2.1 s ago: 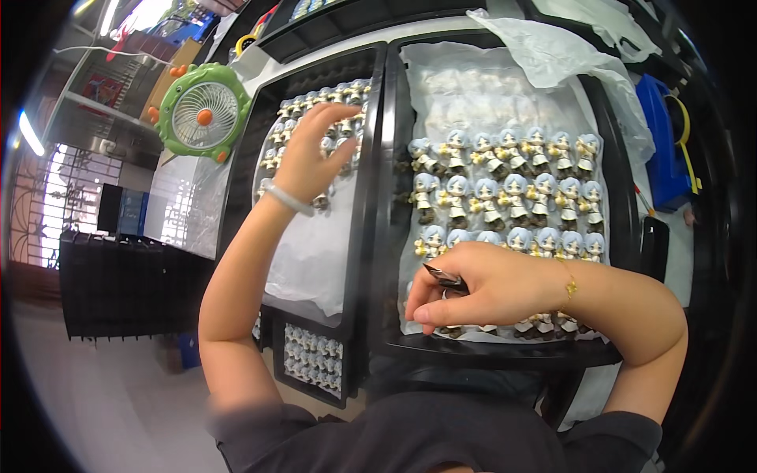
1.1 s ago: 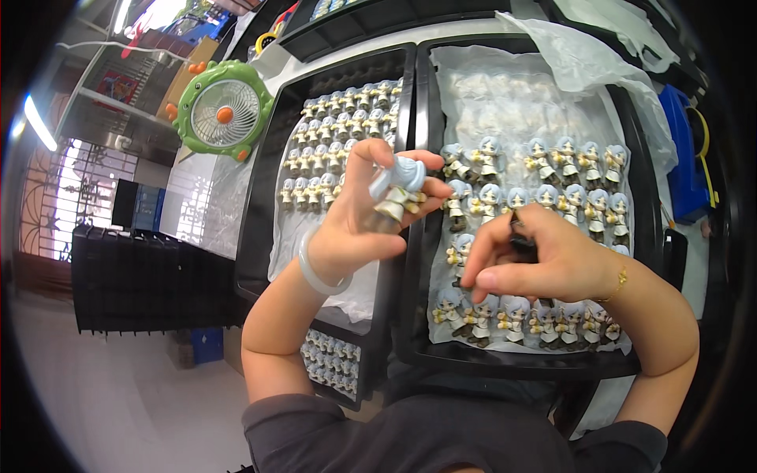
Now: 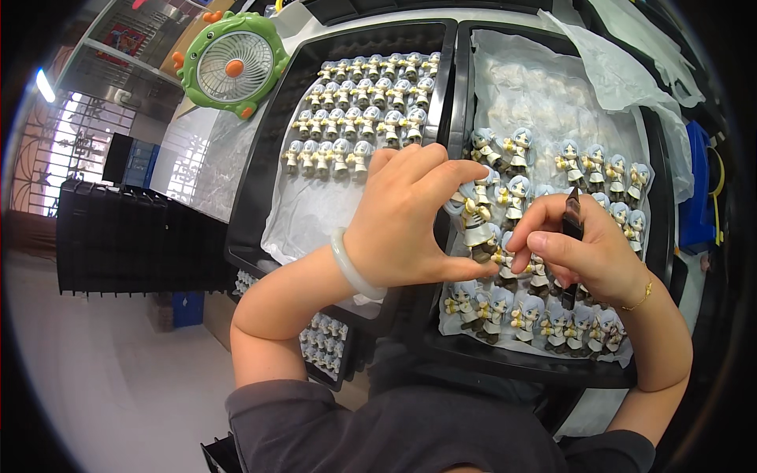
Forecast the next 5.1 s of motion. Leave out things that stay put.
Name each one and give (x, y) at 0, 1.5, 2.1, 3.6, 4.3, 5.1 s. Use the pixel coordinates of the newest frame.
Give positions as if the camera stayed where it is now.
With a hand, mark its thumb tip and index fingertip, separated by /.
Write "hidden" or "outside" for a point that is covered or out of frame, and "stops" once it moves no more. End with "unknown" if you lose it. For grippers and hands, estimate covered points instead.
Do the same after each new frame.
blue-haired figurine: (475, 216) hidden hidden (375, 161) stops
blue-haired figurine: (518, 149) (518, 149) (494, 142) (458, 213) (470, 222) (406, 164)
black tweezers: (572, 231) (534, 266) (532, 263) (554, 233) (554, 235) (541, 241)
left hand: (472, 263)/(482, 175) (480, 129)/(492, 111) (490, 141)/(498, 99) (450, 251)/(466, 169) (446, 254)/(474, 180) (394, 191)/(403, 141)
right hand: (529, 238)/(522, 249) (503, 308)/(506, 306) (504, 299)/(503, 298) (514, 260)/(512, 267) (516, 261)/(512, 270) (507, 276)/(505, 280)

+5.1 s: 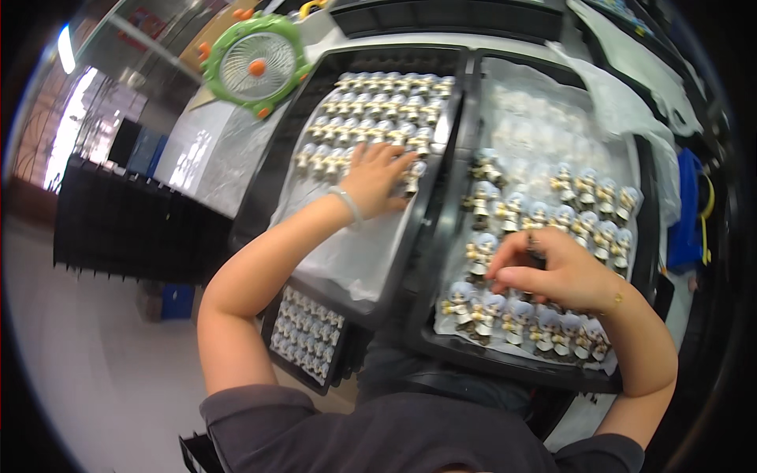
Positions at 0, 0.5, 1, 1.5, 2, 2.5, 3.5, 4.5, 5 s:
blue-haired figurine: (487, 167) (470, 156) (443, 140) (464, 196) (467, 204) (468, 209) (288, 95) (291, 191) (300, 186)
black tweezers: (533, 247) (514, 266) (527, 255) (541, 249) (543, 248) (546, 247) (551, 248) (513, 275) (504, 274)
left hand: (400, 201)/(413, 155) (484, 162)/(485, 155) (422, 124)/(445, 110) (463, 247)/(476, 146) (458, 252)/(480, 163) (451, 244)/(469, 165) (287, 122)/(293, 83) (287, 204)/(301, 172) (561, 177)/(552, 160)
right hand: (501, 275)/(499, 281) (490, 296)/(489, 292) (500, 284)/(495, 281) (506, 274)/(504, 275) (508, 274)/(505, 275) (509, 275)/(506, 276) (517, 276)/(509, 276) (492, 301)/(489, 299) (486, 313)/(488, 307)

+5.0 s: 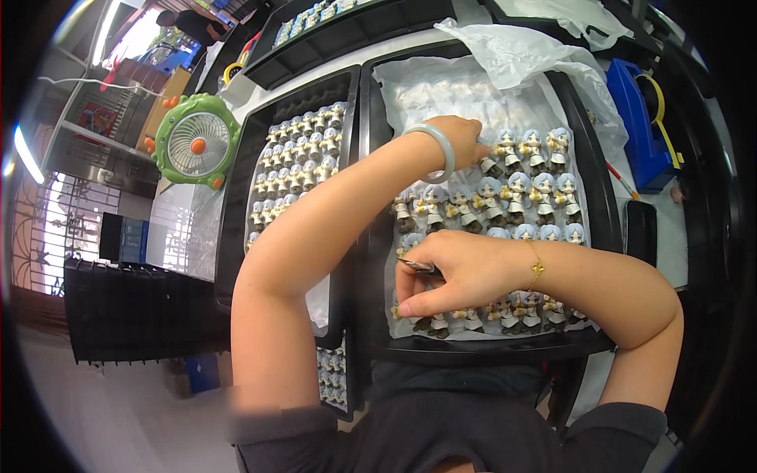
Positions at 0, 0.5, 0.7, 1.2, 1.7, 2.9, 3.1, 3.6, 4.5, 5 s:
blue-haired figurine: (486, 155) (355, 185) (334, 217) (346, 230) (366, 227) (267, 243) (268, 238) (264, 238) (247, 238) (247, 238)
blue-haired figurine: (507, 151) (507, 151) (507, 151) (507, 151) (507, 151) (507, 151) (507, 151) (469, 170) (349, 231) (360, 254)
black tweezers: (422, 268) (441, 245) (449, 235) (454, 232) (455, 226) (451, 230) (451, 240) (405, 267) (456, 214) (458, 209)
left hand: (483, 150)/(472, 136) (350, 211)/(361, 138) (353, 266)/(331, 165) (362, 276)/(340, 184) (373, 258)/(364, 189) (266, 260)/(264, 227) (265, 260)/(264, 223) (458, 140)/(464, 121) (357, 284)/(354, 172) (362, 303)/(362, 207)
right hand: (409, 311)/(421, 303) (415, 288)/(423, 284) (421, 278)/(428, 275) (423, 277)/(428, 274) (424, 272)/(426, 269) (425, 277)/(425, 272) (423, 282)/(422, 278) (401, 316)/(413, 313) (422, 259)/(425, 262) (421, 251)/(426, 255)

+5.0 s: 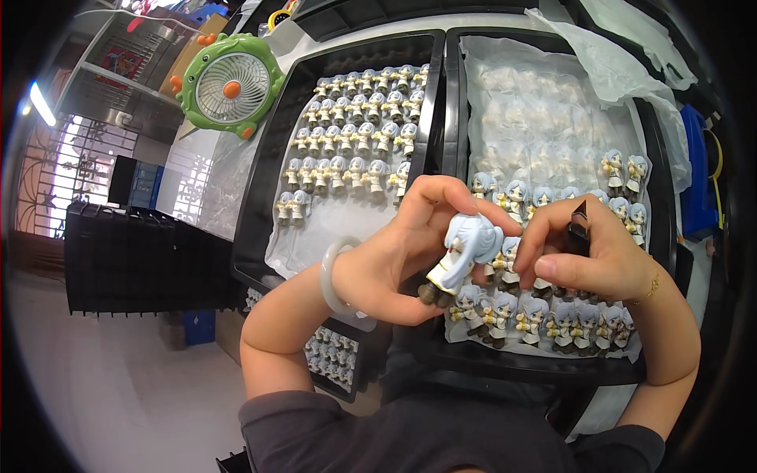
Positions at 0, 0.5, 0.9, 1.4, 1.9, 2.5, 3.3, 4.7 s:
blue-haired figurine: (459, 258) (464, 260) (465, 266) (299, 205) hidden hidden (306, 212) (306, 212)
blue-haired figurine: (613, 170) (613, 170) (613, 170) (613, 170) (613, 170) (589, 131) (445, 213) (322, 179)
black tweezers: (578, 228) (572, 219) (573, 220) (573, 219) (512, 282) (524, 291) (573, 222) (578, 230)
left hand: (439, 312)/(474, 200) (450, 299)/(471, 219) (454, 305)/(465, 224) (305, 226)/(300, 179) (374, 185)/(387, 142) (583, 122)/(577, 102) (439, 271)/(444, 151) (331, 207)/(319, 156)
right hand: (535, 268)/(528, 269) (526, 244)/(525, 253) (529, 242)/(527, 252) (527, 247)/(524, 252) (497, 322)/(503, 313) (507, 355)/(512, 344) (532, 259)/(530, 268) (533, 265)/(532, 270)

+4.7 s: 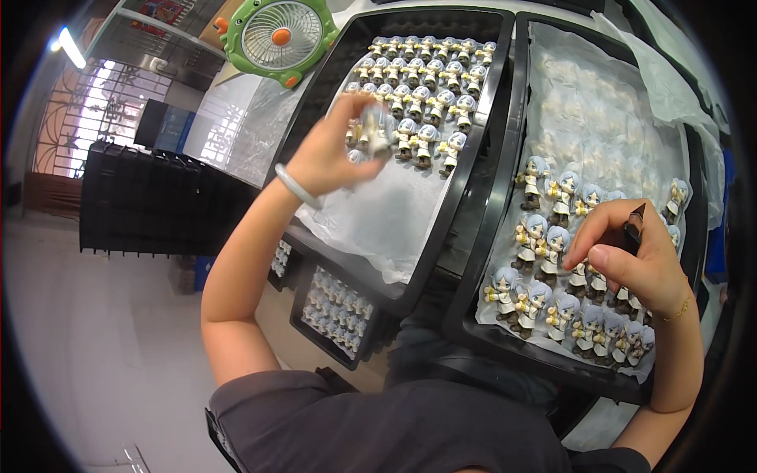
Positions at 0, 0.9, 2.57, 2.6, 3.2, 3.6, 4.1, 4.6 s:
blue-haired figurine: (375, 132) hidden (370, 170) stops
blue-haired figurine: (675, 199) (675, 199) (519, 223) (521, 222) (504, 168) (379, 128) (358, 168) (369, 171)
black tweezers: (633, 231) (567, 281) (609, 269) (610, 269) (572, 263) (578, 254) (611, 264) (581, 247)
left hand: (381, 162)/(375, 108) (661, 184)/(665, 166) (505, 272)/(546, 175) (507, 266)/(548, 174) (484, 214)/(473, 115) (378, 163)/(378, 105) (361, 192)/(371, 145) (367, 201)/(381, 150)
right hand: (588, 255)/(582, 261) (543, 339)/(550, 336) (573, 311)/(571, 306) (574, 312)/(571, 306) (548, 306)/(548, 300) (553, 304)/(553, 301) (579, 311)/(568, 302) (557, 302)/(557, 294)

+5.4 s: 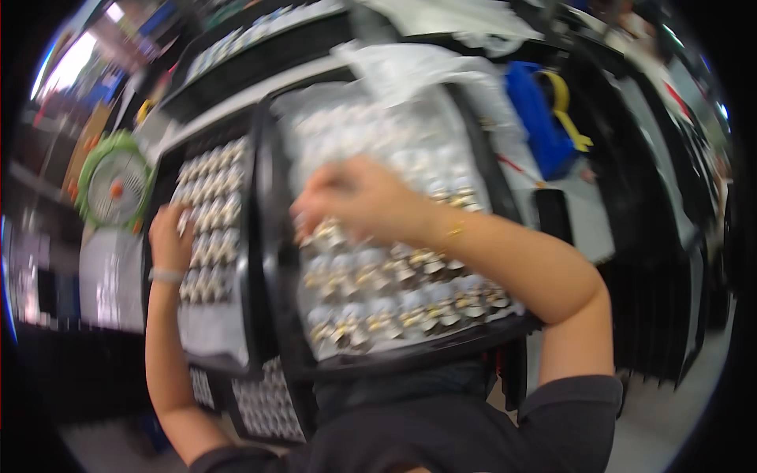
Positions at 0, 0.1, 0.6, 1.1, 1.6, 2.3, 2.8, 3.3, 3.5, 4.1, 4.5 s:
blue-haired figurine: (311, 228) (311, 228) (298, 229) (282, 230) (258, 241) (259, 247) (256, 257) (277, 256) (287, 253) (273, 246) (271, 251)
black tweezers: (338, 183) (368, 167) (335, 201) (330, 213) (340, 206) (362, 213) stops
left hand: (192, 218)/(192, 206) (218, 204)/(219, 194) (314, 248)/(312, 228) (290, 267)/(276, 198) (276, 285)/(244, 199) (285, 281)/(242, 213) (283, 299)/(232, 219) (292, 287)/(260, 219) (299, 284)/(267, 214) (283, 270)/(260, 208) (286, 282)/(257, 211)
right hand: (301, 213)/(310, 225) (307, 190)/(314, 209) (307, 234)/(324, 245) (305, 243)/(319, 253) (316, 238)/(332, 249) (331, 234)/(342, 247) (331, 236)/(346, 246) (329, 237)/(342, 249) (331, 238)/(342, 248) (332, 237)/(343, 248) (343, 221)/(339, 225)

